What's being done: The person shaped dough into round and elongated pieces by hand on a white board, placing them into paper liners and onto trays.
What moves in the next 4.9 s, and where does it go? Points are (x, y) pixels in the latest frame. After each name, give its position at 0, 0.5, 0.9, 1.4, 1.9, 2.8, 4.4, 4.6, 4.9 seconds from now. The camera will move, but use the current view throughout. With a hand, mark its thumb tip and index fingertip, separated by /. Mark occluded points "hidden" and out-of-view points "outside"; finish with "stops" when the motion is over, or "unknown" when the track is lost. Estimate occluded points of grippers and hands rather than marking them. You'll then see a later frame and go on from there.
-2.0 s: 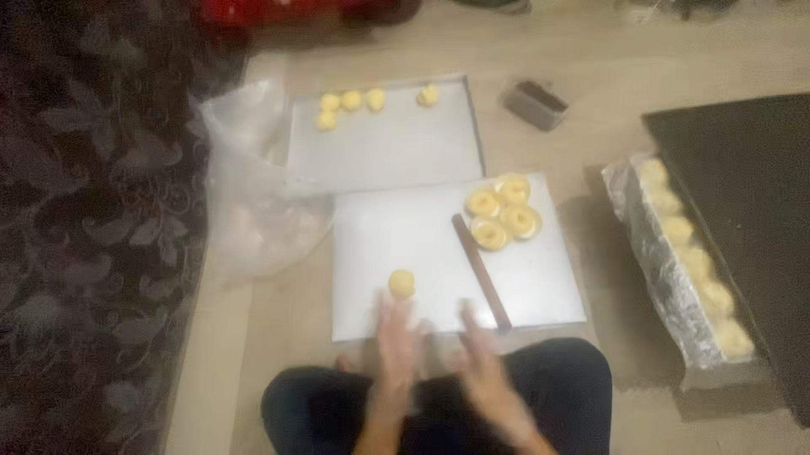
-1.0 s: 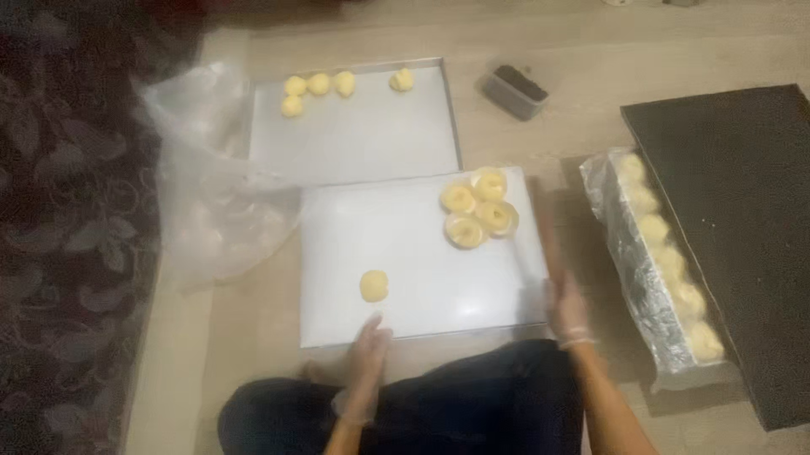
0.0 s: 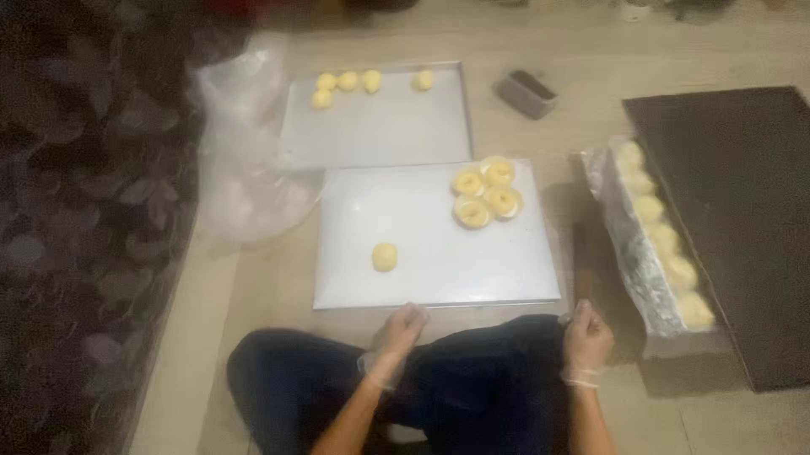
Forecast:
large black baking tray: (740, 227) (740, 227) (770, 228) (742, 246) (718, 238) stops
dough swirl in paper liner: (472, 212) (472, 212) (472, 212) (472, 212) (472, 212) (452, 260) (446, 262) (440, 258) (449, 262)
left hand: (427, 311)/(425, 321) (414, 314)/(416, 333) (422, 318)/(424, 327) (417, 317)/(419, 316) (427, 285)/(428, 288) (441, 265)/(443, 273) (454, 256)/(455, 253) (435, 241)/(450, 247) (445, 248)/(456, 250)
right hand: (586, 304)/(574, 324) (724, 326)/(726, 311) outside (746, 411)/(751, 407) (588, 290)/(578, 282) (470, 254)/(470, 254) (450, 252)/(452, 255) (453, 253)/(454, 255) (459, 254)/(467, 260)

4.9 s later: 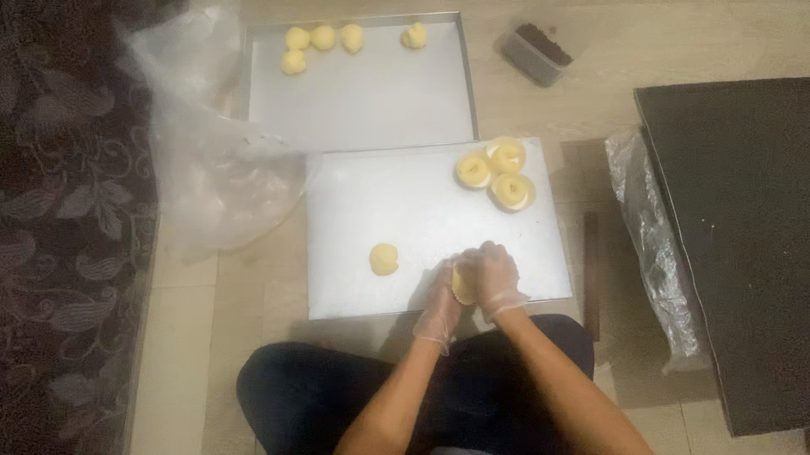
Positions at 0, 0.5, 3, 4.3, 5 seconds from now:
dough swirl in paper liner: (463, 282) (462, 283) (795, 116) stops
dough swirl in paper liner: (513, 191) (513, 191) (513, 191) (456, 257) (454, 252)
left hand: (455, 256)/(465, 254) (469, 270)/(459, 253) (462, 268)/(468, 264) (445, 258)/(442, 263) (449, 254)/(436, 242)
right hand: (469, 260)/(477, 265) (459, 277)/(463, 277) (694, 130)/(689, 130) (469, 262)/(469, 250) (465, 273)/(472, 252)

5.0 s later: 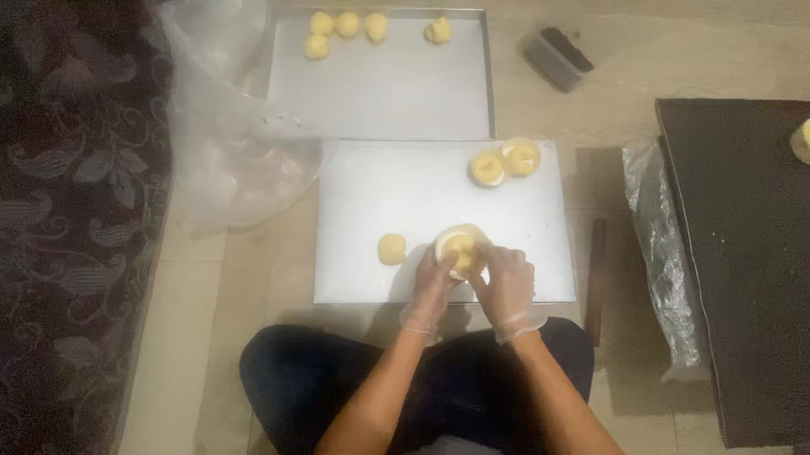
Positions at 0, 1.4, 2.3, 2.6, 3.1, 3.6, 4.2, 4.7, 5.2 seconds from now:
dough swirl in paper liner: (462, 250) (452, 264) (455, 267) (456, 268) (458, 267) (501, 281) (768, 155) (769, 150) (773, 135)
left hand: (458, 251)/(445, 238) (460, 262)/(431, 237) (468, 275)/(445, 239) (469, 278)/(444, 242) (464, 269)/(439, 240) (500, 272)/(489, 251) (470, 296)/(469, 281) (470, 293)/(472, 279) (465, 287)/(469, 280)
right hand: (472, 271)/(481, 251) (466, 289)/(469, 273) (470, 282)/(475, 276) (470, 279)/(472, 274) (477, 275)/(473, 274) (496, 276)/(497, 259) (759, 173)/(764, 145) (751, 172)/(768, 175) (510, 176)/(507, 182)

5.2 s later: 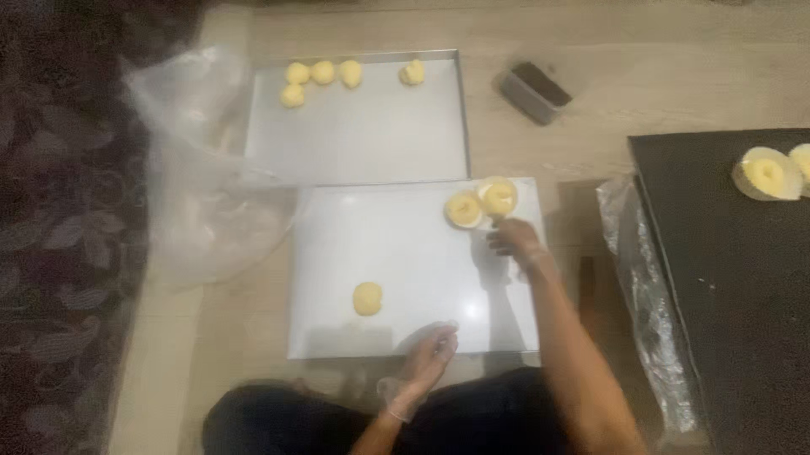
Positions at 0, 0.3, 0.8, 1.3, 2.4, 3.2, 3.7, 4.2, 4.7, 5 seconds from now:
dough swirl in paper liner: (463, 210) (462, 218) (455, 305) (435, 323) (429, 321) (432, 326) (431, 326) (439, 329) (436, 329) (484, 344)
left hand: (454, 340)/(459, 331) (425, 345)/(430, 336) (436, 322)/(427, 315) (444, 306)/(421, 300) (437, 312)/(429, 299) (438, 317)/(433, 304) (434, 313)/(430, 300) (429, 308)/(432, 292) (451, 332)/(423, 302) (474, 326)/(467, 305)
right hand: (499, 218)/(498, 223) (474, 241)/(473, 245) (487, 303)/(495, 299) (463, 317)/(464, 303) (448, 322)/(447, 325) (454, 328)/(453, 321) (459, 333)/(452, 326) (457, 329)/(457, 331) (473, 338)/(466, 330) (484, 324)/(490, 310)

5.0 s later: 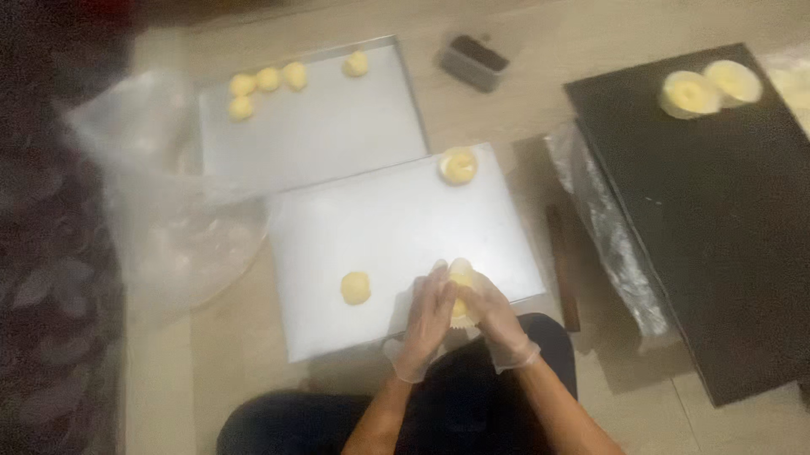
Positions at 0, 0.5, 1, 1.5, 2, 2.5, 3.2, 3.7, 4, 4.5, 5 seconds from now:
dough swirl in paper liner: (688, 95) (688, 95) (690, 98) (668, 99) (671, 93) stops
dough swirl in paper liner: (461, 293) (655, 120) (625, 115) stops
dough swirl in paper liner: (458, 166) (458, 166) (458, 166) (458, 166) (458, 166) (426, 239) (426, 271) (420, 278) (425, 282) (423, 285) (428, 291)
left hand: (449, 280)/(441, 265) (439, 294)/(438, 277) (439, 290)/(443, 279) (442, 291)/(446, 280) (447, 302)/(452, 295) (417, 292)/(419, 286) (411, 265)/(415, 274) (417, 278)/(417, 271) (419, 282)/(421, 276) (427, 281)/(425, 273) (428, 287)/(429, 285)
right hand: (458, 277)/(463, 267) (651, 125)/(662, 116) (665, 107)/(670, 109) (656, 111)/(657, 107) (481, 165)/(482, 176) (449, 242)/(448, 233) (441, 274)/(440, 271) (431, 275)/(432, 271) (433, 275)/(434, 261) (426, 288)/(434, 280) (424, 287)/(433, 279)

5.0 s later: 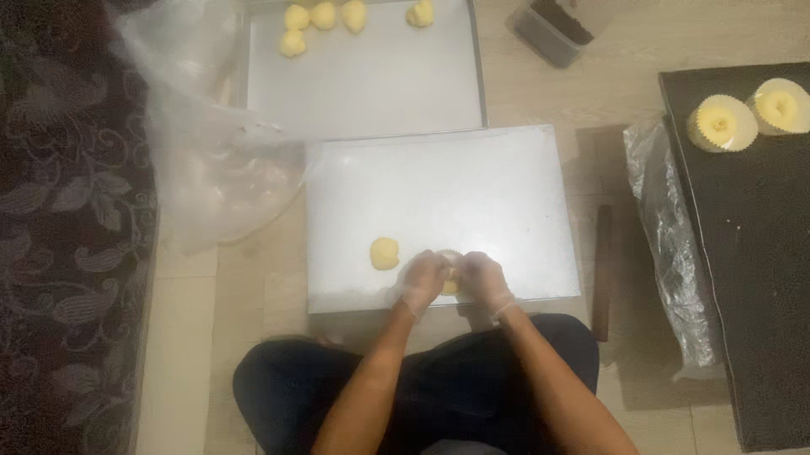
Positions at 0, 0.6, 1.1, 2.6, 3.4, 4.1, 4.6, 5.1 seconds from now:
dough swirl in paper liner: (451, 273) (452, 269) (455, 266) (448, 269) (455, 293) (753, 233) outside outside
left hand: (450, 268)/(451, 265) (449, 260)/(449, 252) (439, 273)/(425, 258) (430, 274)/(431, 257) (455, 280)/(439, 271) (511, 285)/(509, 263) (467, 291)/(478, 287) (375, 233)/(420, 213)
right hand: (449, 269)/(458, 261) (453, 269)/(458, 262) (475, 274)/(473, 257) (465, 271)/(468, 264) (476, 299)/(474, 281) (756, 237)/(738, 232) outside (432, 312)/(423, 317)

